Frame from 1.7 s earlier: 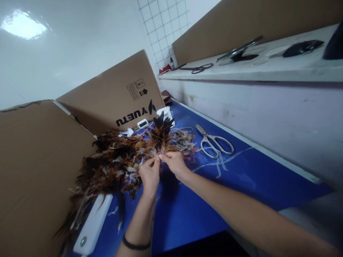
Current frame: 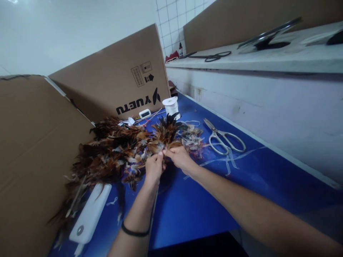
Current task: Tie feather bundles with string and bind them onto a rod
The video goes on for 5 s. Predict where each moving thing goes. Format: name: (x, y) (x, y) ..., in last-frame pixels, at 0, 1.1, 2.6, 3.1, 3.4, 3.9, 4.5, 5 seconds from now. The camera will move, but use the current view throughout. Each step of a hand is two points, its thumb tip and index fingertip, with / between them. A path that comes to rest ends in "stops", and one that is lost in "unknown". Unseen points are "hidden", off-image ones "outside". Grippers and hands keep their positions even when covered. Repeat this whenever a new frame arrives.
small brown feather tuft: hidden hidden hidden (42, 242) (40, 211) (160, 155) (162, 152) (162, 152)
right hand: (164, 150)/(173, 159) (170, 152)/(175, 154) (70, 224)/(70, 229) (54, 233)/(55, 238) (62, 203)/(49, 213) (161, 151)/(164, 154) (169, 153)/(166, 156) (167, 153)/(164, 155)

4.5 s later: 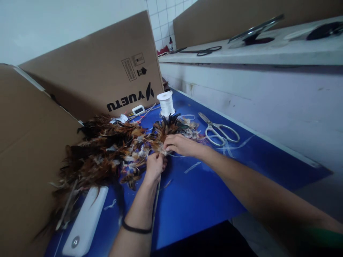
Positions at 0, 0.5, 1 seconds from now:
right hand: (168, 148)/(165, 152) (166, 148)/(163, 150) (167, 146)/(162, 144)

